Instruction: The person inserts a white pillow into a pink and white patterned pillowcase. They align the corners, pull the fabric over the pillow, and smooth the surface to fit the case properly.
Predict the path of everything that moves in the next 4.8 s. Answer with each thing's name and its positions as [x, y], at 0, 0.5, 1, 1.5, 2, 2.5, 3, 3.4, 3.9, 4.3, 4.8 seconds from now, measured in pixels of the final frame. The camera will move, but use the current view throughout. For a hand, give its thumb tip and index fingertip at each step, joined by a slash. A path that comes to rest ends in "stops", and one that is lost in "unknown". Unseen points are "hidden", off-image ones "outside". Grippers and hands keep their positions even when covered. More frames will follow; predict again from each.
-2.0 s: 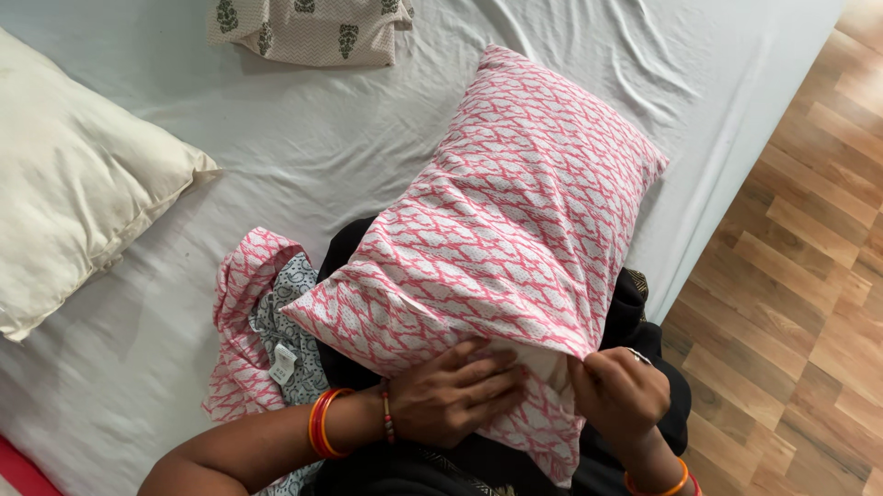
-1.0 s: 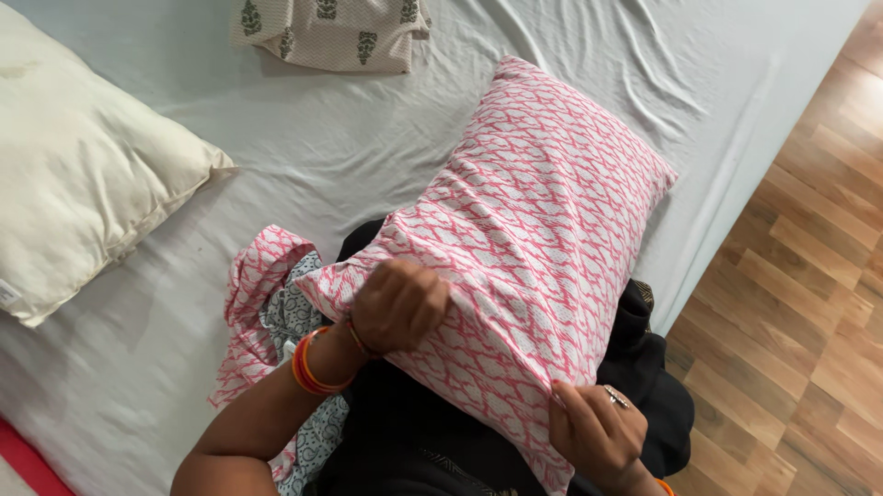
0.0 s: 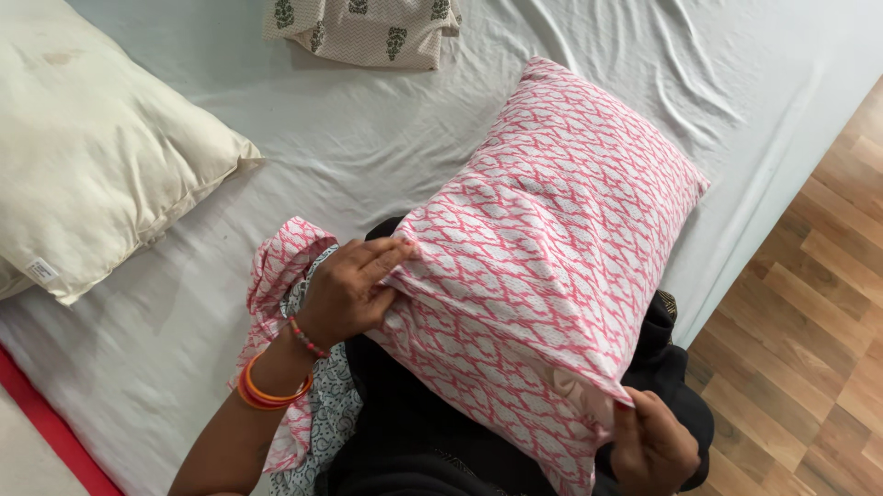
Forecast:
pillow in pink and white patterned pillowcase: [544, 259] [538, 240] [510, 219] [507, 225] [513, 220] [507, 220] [508, 226] [516, 232] [521, 236] [587, 224] [584, 227]
left hand: [394, 285]/[408, 245] [381, 183]/[376, 174] [350, 125]/[357, 93] [485, 351]/[492, 322] [517, 374]/[528, 350] [523, 362]/[532, 347] [444, 311]/[455, 282] [363, 203]/[329, 157] [384, 215]/[363, 182] [497, 329]/[490, 294] [470, 350]/[390, 240]
right hand: [620, 397]/[624, 388] [571, 368]/[586, 352] [526, 320]/[531, 307] [541, 336]/[545, 327] [543, 354]/[549, 347] [533, 377]/[542, 366] [476, 381]/[500, 366] [442, 333]/[486, 262] [470, 346]/[457, 311] [514, 354]/[560, 303] [575, 319]/[564, 283]

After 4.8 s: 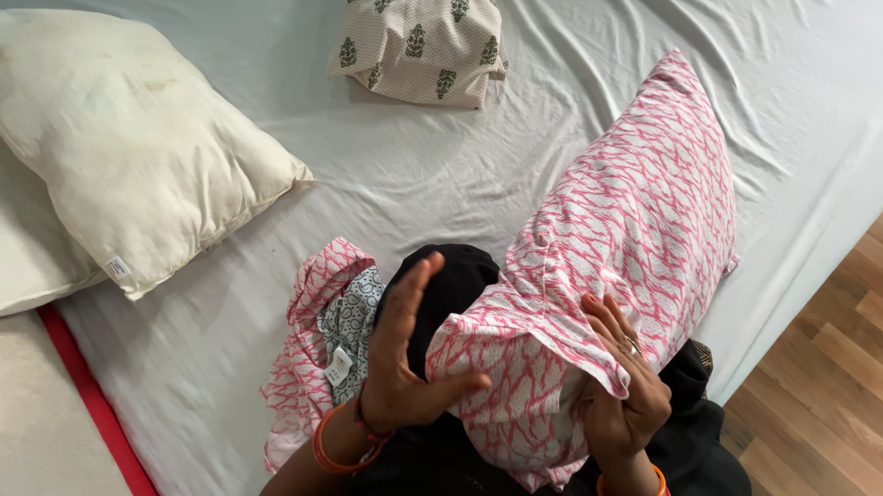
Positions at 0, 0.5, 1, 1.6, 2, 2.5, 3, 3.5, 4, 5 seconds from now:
pillow in pink and white patterned pillowcase: [613, 265] [590, 266] [565, 266] [566, 269] [559, 268] [557, 267] [557, 262] [551, 258] stops
left hand: [490, 376]/[422, 264] [503, 277]/[481, 243] [446, 319]/[421, 284] [475, 283]/[466, 244] [415, 247]/[410, 220] [426, 245]/[413, 228] [497, 388]/[491, 334] [531, 399]/[546, 356] [445, 243]/[444, 215] [465, 343]/[481, 328]
right hand: [599, 355]/[589, 319] [513, 328]/[503, 293] [466, 291]/[458, 252] [441, 304]/[435, 260] [471, 343]/[492, 300] [501, 380]/[526, 351] [533, 376]/[539, 373] [509, 385]/[511, 385] [467, 380]/[495, 324] [501, 396]/[494, 382]

